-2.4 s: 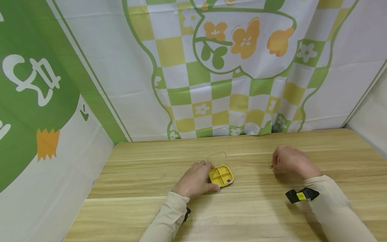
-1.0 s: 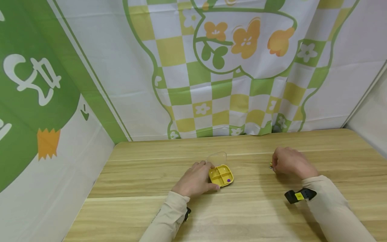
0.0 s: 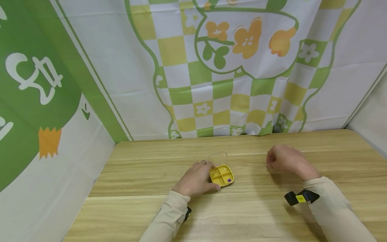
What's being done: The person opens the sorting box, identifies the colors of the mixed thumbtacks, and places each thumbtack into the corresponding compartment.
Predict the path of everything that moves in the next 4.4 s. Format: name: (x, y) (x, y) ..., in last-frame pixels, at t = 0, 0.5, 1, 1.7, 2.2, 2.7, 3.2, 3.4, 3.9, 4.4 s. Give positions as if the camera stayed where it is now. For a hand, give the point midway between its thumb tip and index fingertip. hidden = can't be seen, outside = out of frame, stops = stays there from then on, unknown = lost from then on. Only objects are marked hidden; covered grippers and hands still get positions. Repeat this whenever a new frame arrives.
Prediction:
purple thumbtack: hidden (260, 163) (254, 163) (243, 166) (235, 172) (230, 175) (229, 178) stops
right hand: (262, 165) (253, 161) (248, 161) (237, 165) (229, 170) (225, 174) stops

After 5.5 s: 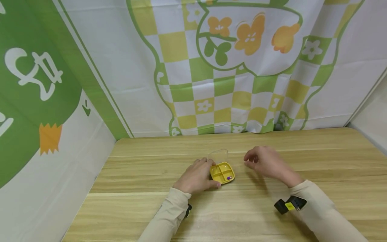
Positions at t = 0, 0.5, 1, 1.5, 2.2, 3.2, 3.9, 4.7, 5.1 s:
right hand: (238, 161) (246, 157) (252, 156) (259, 158) (271, 161) (270, 165) (273, 164) (270, 163) (267, 163)

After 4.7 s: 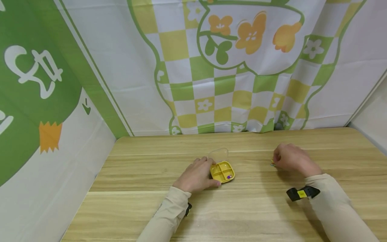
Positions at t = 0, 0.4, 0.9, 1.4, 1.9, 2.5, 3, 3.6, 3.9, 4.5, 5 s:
yellowish metal thumbtack: hidden hidden hidden (249, 162) (236, 164) (228, 165) stops
right hand: (270, 163) (267, 163) (257, 161) (244, 160) (232, 162) (224, 164) (220, 163) stops

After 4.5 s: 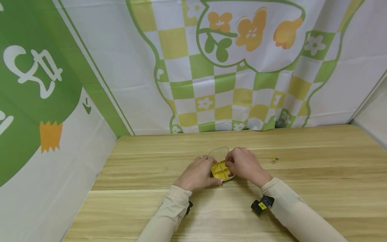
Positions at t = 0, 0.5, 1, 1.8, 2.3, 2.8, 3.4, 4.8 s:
right hand: (221, 161) (221, 161) (221, 161) (222, 160) (230, 158) (237, 156) (239, 157) (253, 159)

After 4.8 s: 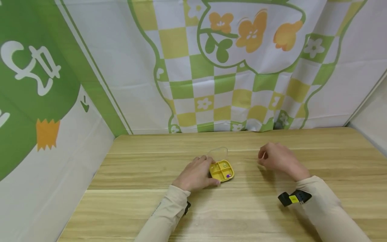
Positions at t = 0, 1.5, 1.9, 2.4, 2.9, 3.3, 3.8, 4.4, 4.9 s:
pale silver thumbtack: hidden hidden hidden hidden hidden (266, 163) (262, 159) (256, 160) (252, 162)
right hand: (251, 160) (265, 163) (266, 164) (265, 164) (264, 162) (261, 160) (255, 157) (250, 159) (247, 161)

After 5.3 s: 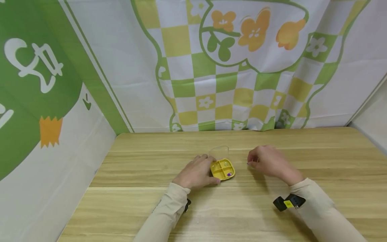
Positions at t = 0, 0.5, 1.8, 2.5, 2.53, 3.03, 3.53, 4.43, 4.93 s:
right hand: (243, 163) (235, 165) (214, 171) stops

